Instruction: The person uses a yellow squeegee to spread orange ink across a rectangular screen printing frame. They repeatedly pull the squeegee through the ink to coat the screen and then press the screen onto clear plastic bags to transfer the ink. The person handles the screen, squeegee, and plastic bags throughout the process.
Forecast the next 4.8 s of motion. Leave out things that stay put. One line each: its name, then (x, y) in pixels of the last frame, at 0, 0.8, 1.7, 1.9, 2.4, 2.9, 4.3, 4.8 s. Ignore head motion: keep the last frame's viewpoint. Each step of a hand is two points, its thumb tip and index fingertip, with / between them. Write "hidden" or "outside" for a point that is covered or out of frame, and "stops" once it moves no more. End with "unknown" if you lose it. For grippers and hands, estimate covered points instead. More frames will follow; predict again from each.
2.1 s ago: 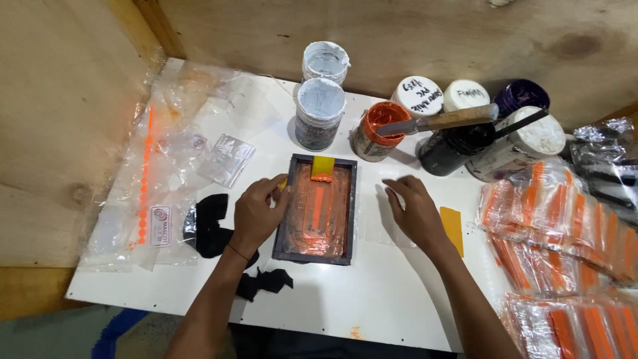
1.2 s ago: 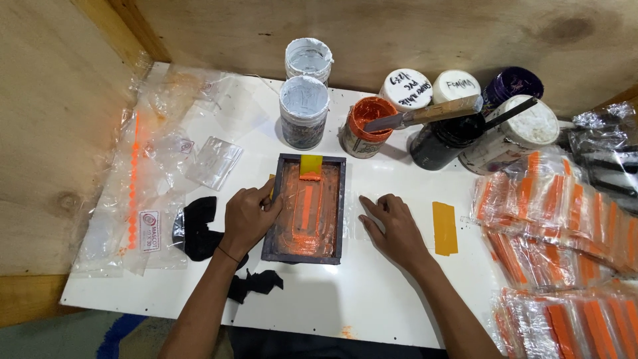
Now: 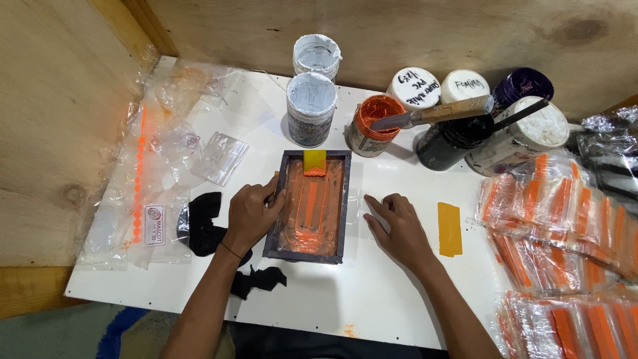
rectangular screen printing frame: (310, 206) (319, 211) (374, 203) (373, 204) (356, 209) (350, 211) stops
left hand: (283, 193)/(277, 178) (292, 197)/(288, 177) (297, 203)/(299, 195) stops
right hand: (368, 217)/(367, 201) (366, 215)/(370, 189) (404, 206)/(409, 186) (405, 207)/(412, 186) (388, 213)/(397, 193) (379, 214)/(389, 196) (377, 217)/(388, 200) (407, 204)/(409, 192)

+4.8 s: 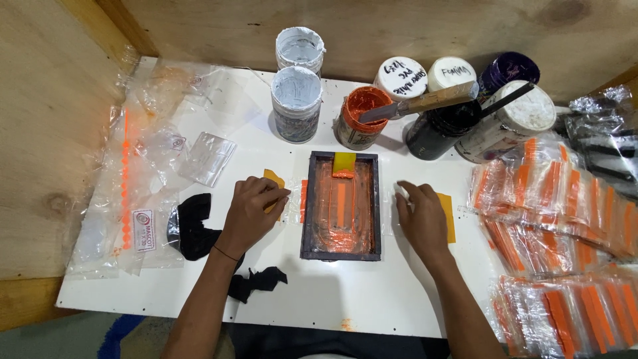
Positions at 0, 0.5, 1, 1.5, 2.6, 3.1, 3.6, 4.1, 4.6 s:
yellow squeegee: (344, 164) (344, 164) (344, 164) (325, 168) (339, 190) (341, 211) (340, 232) (338, 237) (346, 176)
left hand: (286, 199)/(287, 193) (286, 199)/(287, 193) (285, 197)/(285, 190) (283, 196)/(284, 190) (341, 259)/(345, 258) (342, 260)/(346, 258) (343, 263)/(345, 256) (341, 263)/(346, 257) (338, 258)/(345, 259)
right hand: (399, 195)/(400, 183) (411, 196)/(411, 185) (379, 179)/(376, 170) (343, 164)/(344, 154) (340, 193)/(338, 186) (345, 221)/(341, 207) (344, 244)/(339, 230) (344, 243)/(344, 239) (353, 174)/(345, 175)

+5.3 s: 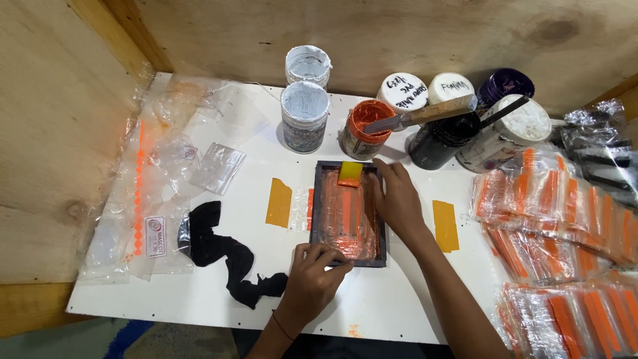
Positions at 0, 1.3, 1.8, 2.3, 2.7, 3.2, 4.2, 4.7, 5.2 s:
rectangular screen printing frame: (348, 213) (346, 214) (348, 213) (348, 212) (348, 212) (348, 212) (348, 212) (350, 212) (389, 217)
left hand: (344, 262)/(349, 266) (301, 195)/(303, 190) stops
right hand: (371, 176)/(375, 159) (372, 197)/(377, 181) (373, 197)/(379, 181) (373, 197)/(380, 181) (374, 197)/(379, 181) (374, 197)/(379, 181) (376, 197)/(380, 181) (377, 196)/(382, 180) (421, 207)/(426, 189)

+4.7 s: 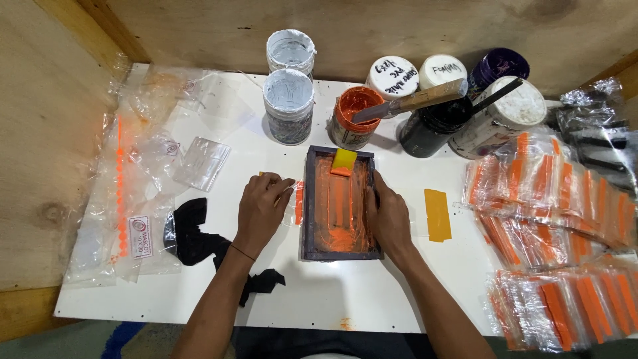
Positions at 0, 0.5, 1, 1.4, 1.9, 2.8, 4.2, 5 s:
rectangular screen printing frame: (341, 203) (382, 208) (376, 208) stops
yellow squeegee: (344, 162) (344, 162) (344, 162) (344, 162) (344, 162) (344, 162) (377, 175) (372, 200)
left hand: (289, 189)/(292, 183) (289, 190)/(292, 183) (291, 191)/(292, 184) (290, 190)/(293, 184) (290, 189)/(293, 183) (290, 188)/(293, 183) (363, 262)/(366, 262) (366, 269)/(379, 263)
right hand: (367, 188)/(372, 171) (413, 197)/(418, 179) (405, 193)/(409, 175) (403, 193)/(408, 176) (405, 195)/(410, 178) (402, 194)/(411, 177) (371, 177)/(379, 184) (376, 212)/(374, 197)

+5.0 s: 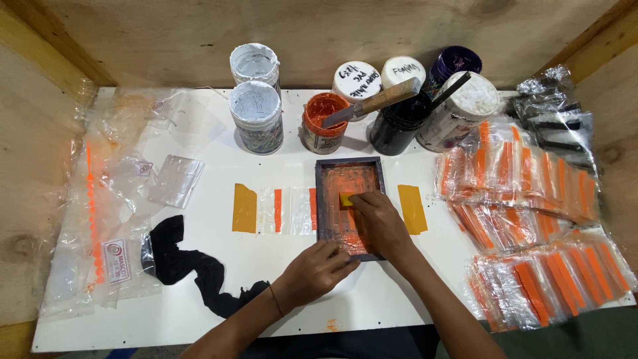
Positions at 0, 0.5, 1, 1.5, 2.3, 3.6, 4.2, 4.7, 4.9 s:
yellow squeegee: (347, 200) (349, 215) (350, 233) (354, 247) (345, 175) (369, 165) stops
left hand: (347, 268)/(359, 260) (346, 264)/(357, 260) (345, 265)/(357, 260) (346, 265)/(356, 261) (345, 263)/(353, 261) (264, 206)/(267, 193) stops
right hand: (352, 211)/(349, 197) (355, 226)/(352, 212) (360, 249)/(353, 228) (373, 247)/(359, 237) (359, 174)/(349, 161) (377, 183)/(380, 168) stops

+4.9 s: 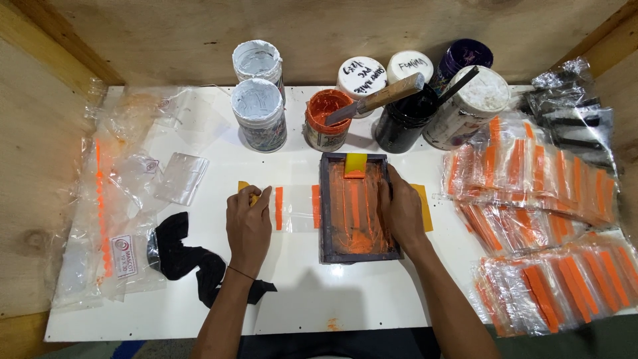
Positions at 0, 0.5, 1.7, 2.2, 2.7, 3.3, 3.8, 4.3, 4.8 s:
rectangular screen printing frame: (359, 207) (359, 207) (359, 206) (377, 205) (346, 266) (389, 226) (396, 211) stops
right hand: (381, 182)/(385, 166) (381, 180)/(386, 165) (381, 181)/(385, 166) (402, 180)/(406, 163) (373, 233)/(377, 209) (413, 199)/(417, 179) (421, 187)/(424, 170) stops

